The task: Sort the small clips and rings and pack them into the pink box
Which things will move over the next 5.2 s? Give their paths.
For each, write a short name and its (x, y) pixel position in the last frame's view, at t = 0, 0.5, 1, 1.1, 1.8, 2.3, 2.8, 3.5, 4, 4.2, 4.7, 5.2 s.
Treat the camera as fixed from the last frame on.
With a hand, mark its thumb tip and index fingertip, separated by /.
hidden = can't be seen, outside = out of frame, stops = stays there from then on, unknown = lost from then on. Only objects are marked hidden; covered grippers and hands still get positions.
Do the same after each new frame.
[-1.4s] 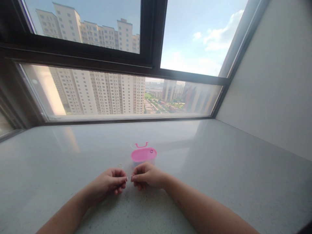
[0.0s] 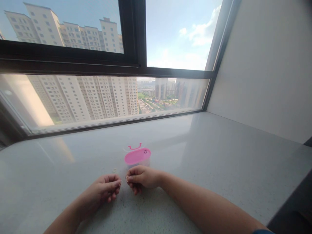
small pale clip: (127, 178) (128, 182) (129, 183) (128, 183) (129, 184) (128, 184) (126, 184) (126, 184) (126, 184) stops
right hand: (125, 181)/(129, 183) (126, 185)/(127, 184) (127, 187)/(127, 185) (127, 187)/(127, 185) (129, 188)/(127, 186) (128, 187)/(128, 184) stops

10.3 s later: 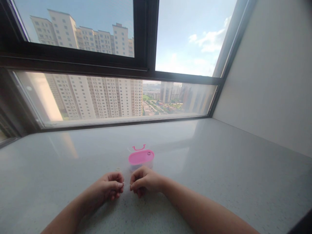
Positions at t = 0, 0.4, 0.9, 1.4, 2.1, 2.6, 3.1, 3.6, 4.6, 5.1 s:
small pale clip: (130, 187) (129, 187) (128, 182) (129, 181) (129, 184) (131, 183) (128, 179) (129, 176) (132, 168) (131, 172)
left hand: (124, 186)/(122, 185) (125, 185)/(123, 186) (126, 182)/(123, 187) (125, 180)/(124, 187) (127, 182)/(124, 185) (125, 172)/(125, 174) (122, 174)/(121, 173) (120, 176)/(121, 172) (126, 170)/(126, 170) (128, 173)/(130, 172)
right hand: (131, 190)/(132, 189) (129, 190)/(130, 190) (128, 183)/(130, 187) (128, 184)/(131, 187) (128, 185)/(129, 186) (130, 186)/(129, 185) (129, 182)/(130, 182) (133, 179)/(130, 179) (136, 171)/(135, 175) (133, 175)/(134, 180)

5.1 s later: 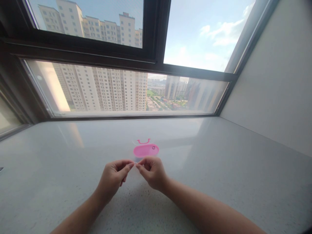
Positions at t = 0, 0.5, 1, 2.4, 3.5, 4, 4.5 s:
small pale clip: (136, 164) (134, 167) (133, 167) (155, 150) (151, 146) hidden hidden
left hand: (133, 164)/(135, 163) (133, 167)/(135, 167) (132, 169)/(134, 169) (119, 159)/(119, 159) (123, 165)/(127, 166) (125, 160)/(126, 157) (127, 163)/(129, 162)
right hand: (138, 167)/(139, 171) (135, 170)/(136, 174) (134, 170)/(135, 173) (158, 150)/(158, 152) (153, 147)/(154, 150) (135, 173)/(135, 173) (135, 173)/(135, 175)

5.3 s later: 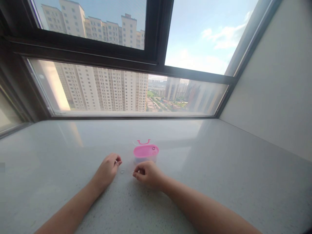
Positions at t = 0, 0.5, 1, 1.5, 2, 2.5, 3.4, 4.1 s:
small yellowish ring: (119, 162) (125, 161) (127, 162) (128, 164) (128, 165) stops
left hand: (121, 161)/(121, 164) (124, 161)/(126, 161) (126, 163)/(127, 164) (127, 164)/(128, 166) (127, 166)/(128, 167) (127, 167)/(128, 169) stops

